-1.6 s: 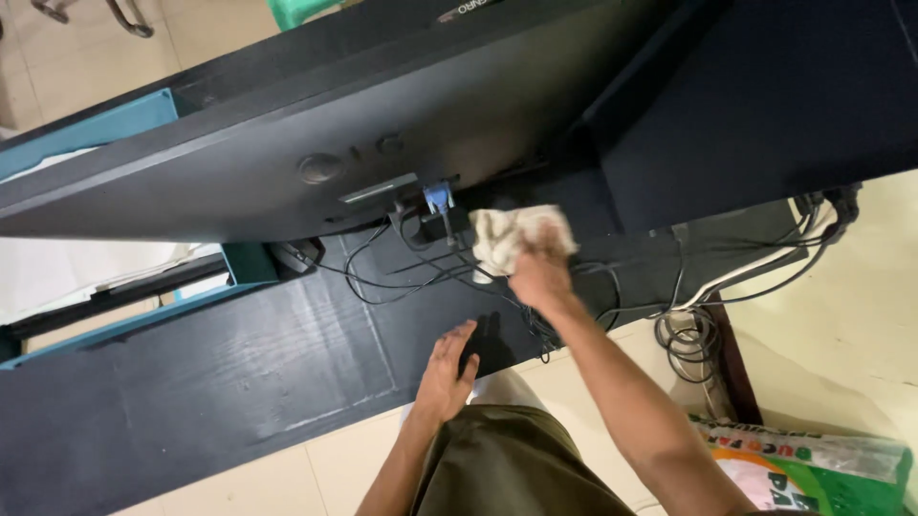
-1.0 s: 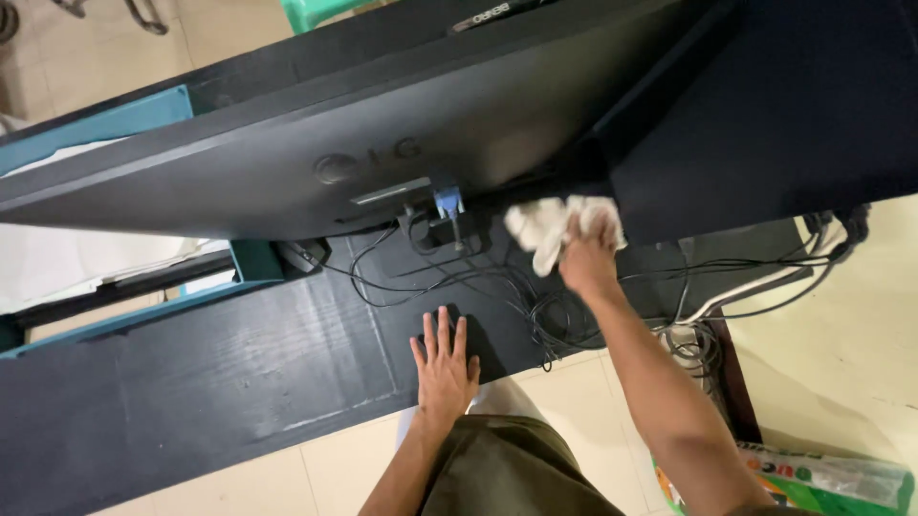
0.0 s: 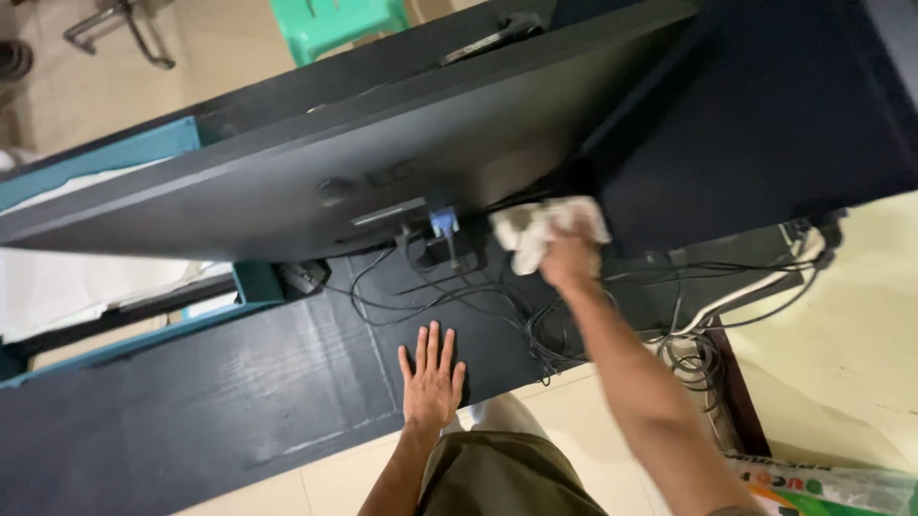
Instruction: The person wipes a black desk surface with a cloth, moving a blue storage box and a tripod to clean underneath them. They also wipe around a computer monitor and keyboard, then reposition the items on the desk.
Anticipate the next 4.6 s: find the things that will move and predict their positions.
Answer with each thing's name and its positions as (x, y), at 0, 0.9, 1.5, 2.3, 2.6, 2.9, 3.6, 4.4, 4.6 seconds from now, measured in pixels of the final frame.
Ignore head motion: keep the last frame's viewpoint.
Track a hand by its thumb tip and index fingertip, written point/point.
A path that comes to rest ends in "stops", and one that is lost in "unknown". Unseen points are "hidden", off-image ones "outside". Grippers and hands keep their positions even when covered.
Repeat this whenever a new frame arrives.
off-white cloth: (545, 228) (557, 233) (536, 298) (538, 384) (575, 387) (665, 383) (707, 267) (752, 256) (660, 294)
coiled bundle of black cables: (559, 333) (559, 333) (559, 333) (559, 333) (559, 333) (559, 333) (559, 333) (579, 325) (571, 325)
left hand: (463, 364)/(450, 330) (459, 363)/(447, 329) (463, 366)/(450, 331) (462, 370)/(452, 331) (468, 385)/(456, 343) (529, 381)/(511, 345) (535, 349)/(509, 325) (620, 358)/(618, 331) (617, 355)/(611, 326)
right hand: (548, 247)/(548, 218) (556, 252)/(561, 235) (566, 319)/(571, 292) (567, 409)/(576, 379) (593, 412)/(604, 380) (695, 409)/(702, 375) (712, 282)/(728, 267) (766, 273)/(767, 248) (704, 299)/(699, 273)

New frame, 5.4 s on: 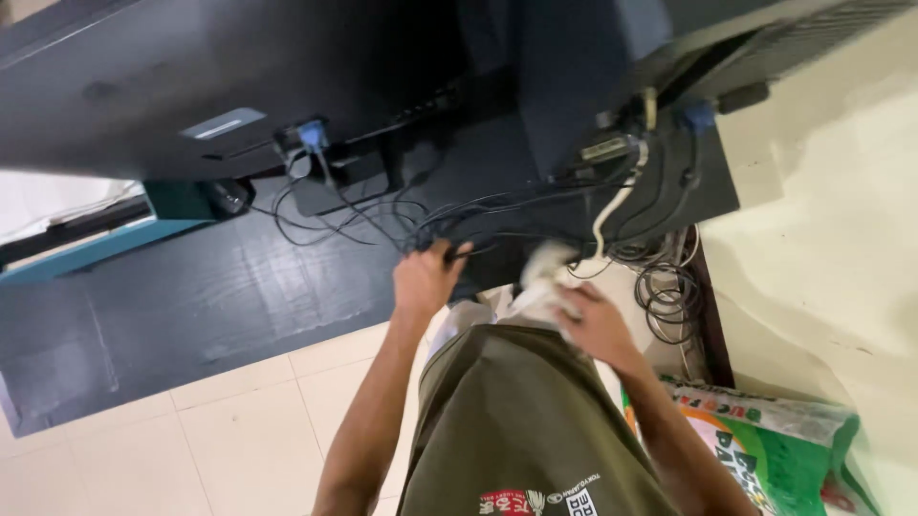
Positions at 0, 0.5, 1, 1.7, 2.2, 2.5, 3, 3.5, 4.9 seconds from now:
off-white cloth: (544, 284) (414, 254) (412, 247) (478, 175) (505, 181) (436, 243) (519, 191) (474, 249) (616, 197)
coiled bundle of black cables: (459, 236) (445, 279) (432, 289) (440, 297) (438, 296) (439, 282) (451, 283) (446, 268) (500, 236)
left hand: (465, 251)/(447, 255) (465, 311)/(461, 285) (467, 335)/(464, 296) (461, 343)/(459, 303) (460, 339)/(459, 302) (463, 327)/(459, 299) (463, 317)/(463, 292) (459, 295)/(456, 274) (538, 258)/(544, 235)
right hand: (556, 308)/(563, 283) (481, 244)/(496, 226) (484, 207)/(490, 190) (450, 259)/(452, 228) (514, 214)/(534, 193) (462, 270)/(468, 242) (516, 219)/(549, 203) (487, 288)/(496, 250) (635, 202)/(622, 186)

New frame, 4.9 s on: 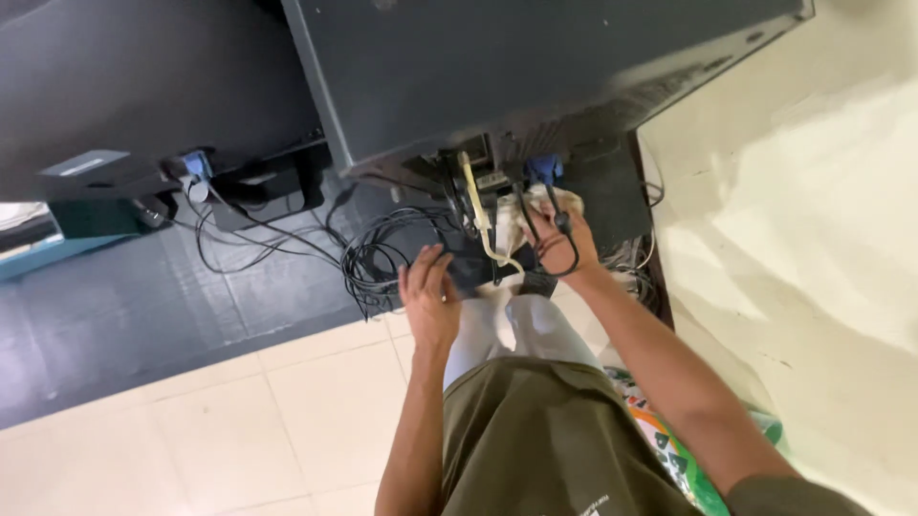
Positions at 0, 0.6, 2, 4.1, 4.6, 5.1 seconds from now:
off-white cloth: (531, 215) (567, 227) (612, 199) (610, 99) (620, 143) outside
left hand: (441, 280)/(446, 257) (446, 275)/(451, 252) (575, 220)/(575, 179) outside outside unknown
right hand: (549, 220)/(537, 203) (585, 226)/(594, 225) (629, 214)/(617, 183) (615, 133)/(587, 98) (621, 162)/(604, 120) outside

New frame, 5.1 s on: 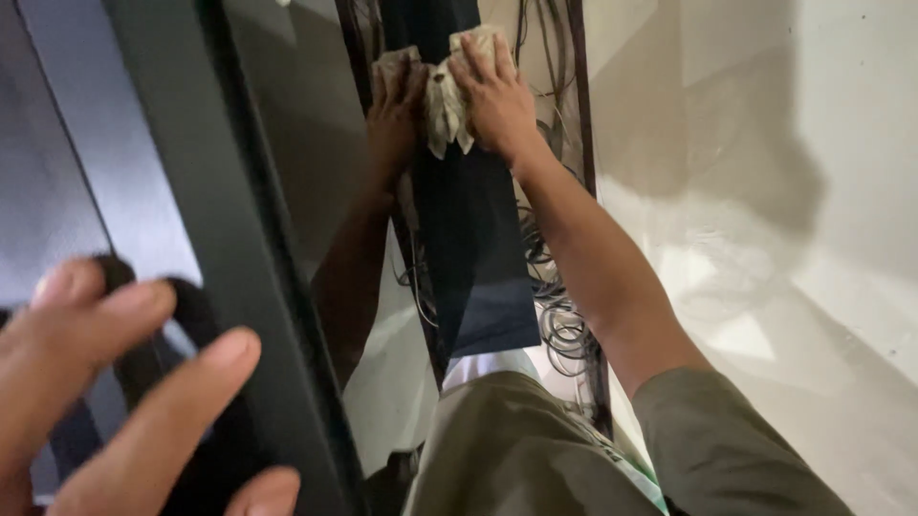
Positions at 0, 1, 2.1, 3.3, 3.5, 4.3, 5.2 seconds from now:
off-white cloth: (466, 83) (495, 243) (492, 293) (422, 431) (317, 440) (39, 410) (32, 371)
blue storage box with papers: (9, 271) (9, 271) (9, 271) (9, 271) (9, 271) (9, 271) outside
right hand: (479, 99)/(449, 58) (500, 278)/(492, 236) (505, 311)/(496, 286) (425, 431)/(442, 403) (309, 436)/(319, 411) (30, 401)/(1, 379) outside/(14, 328)

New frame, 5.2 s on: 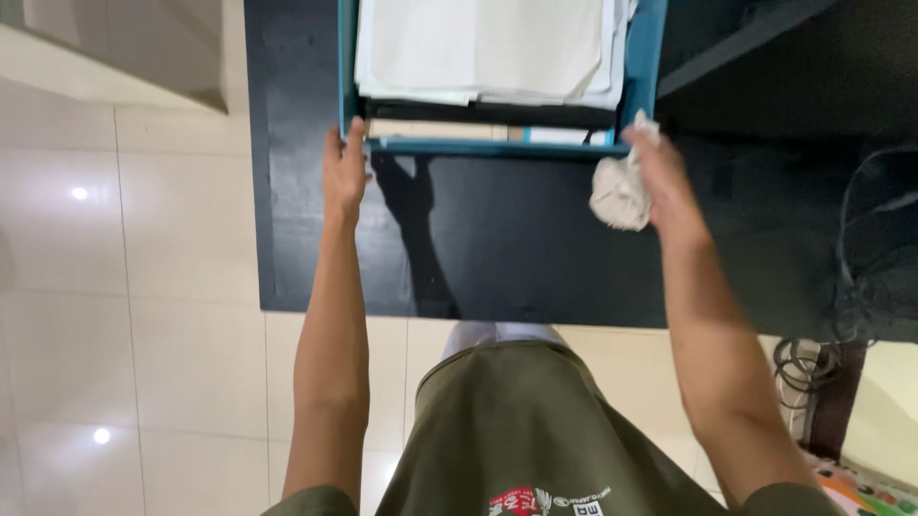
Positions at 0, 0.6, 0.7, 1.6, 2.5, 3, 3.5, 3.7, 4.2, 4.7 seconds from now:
off-white cloth: (622, 186) (581, 261) (573, 284) (563, 343) (531, 314) (533, 329) (541, 325) (540, 325) (502, 305) (486, 285)
blue storage box with papers: (495, 57) (490, 108) (475, 135) (481, 204) (449, 181) (454, 194) (461, 191) (466, 188) (492, 203) (488, 219)
left hand: (358, 123)/(342, 121) (345, 197)/(341, 194) (332, 226)/(330, 223) (337, 284)/(328, 265) (308, 272)/(301, 254) (306, 275)/(299, 254) (313, 277)/(309, 260) (313, 277)/(311, 263) (194, 238)/(214, 237) (135, 168)/(158, 169)
right hand: (634, 128)/(632, 128) (600, 222)/(601, 210) (585, 244)/(588, 232) (587, 307)/(591, 300) (554, 282)/(573, 268) (555, 290)/(571, 283) (561, 285)/(582, 272) (565, 285)/(595, 281) (484, 297)/(512, 301) (459, 291)/(494, 291)

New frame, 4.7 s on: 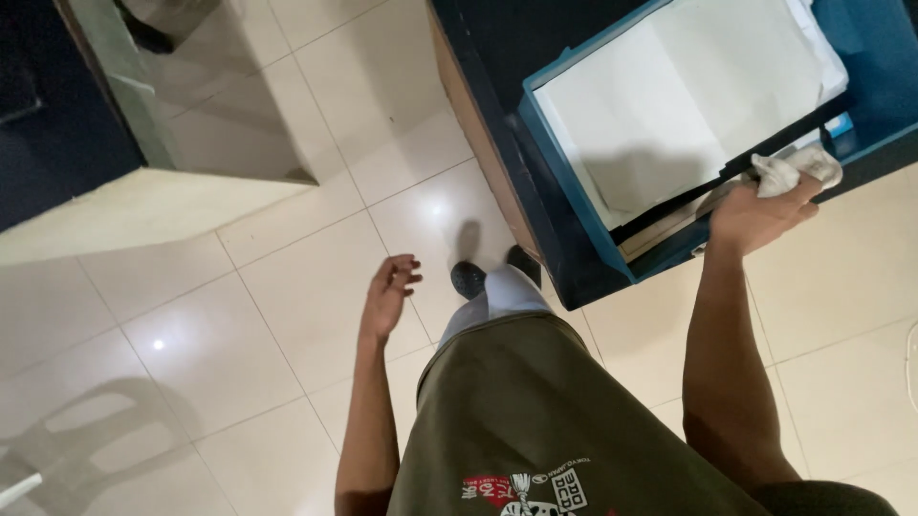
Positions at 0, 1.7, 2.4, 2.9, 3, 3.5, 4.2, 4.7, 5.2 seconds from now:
off-white cloth: (792, 172) (704, 201) outside outside outside outside outside outside outside
blue storage box with papers: (710, 115) (689, 25) stops
left hand: (405, 268)/(412, 259) outside outside outside outside outside outside outside outside
right hand: (755, 196)/(810, 172) (724, 174)/(730, 184) outside outside outside outside outside outside outside

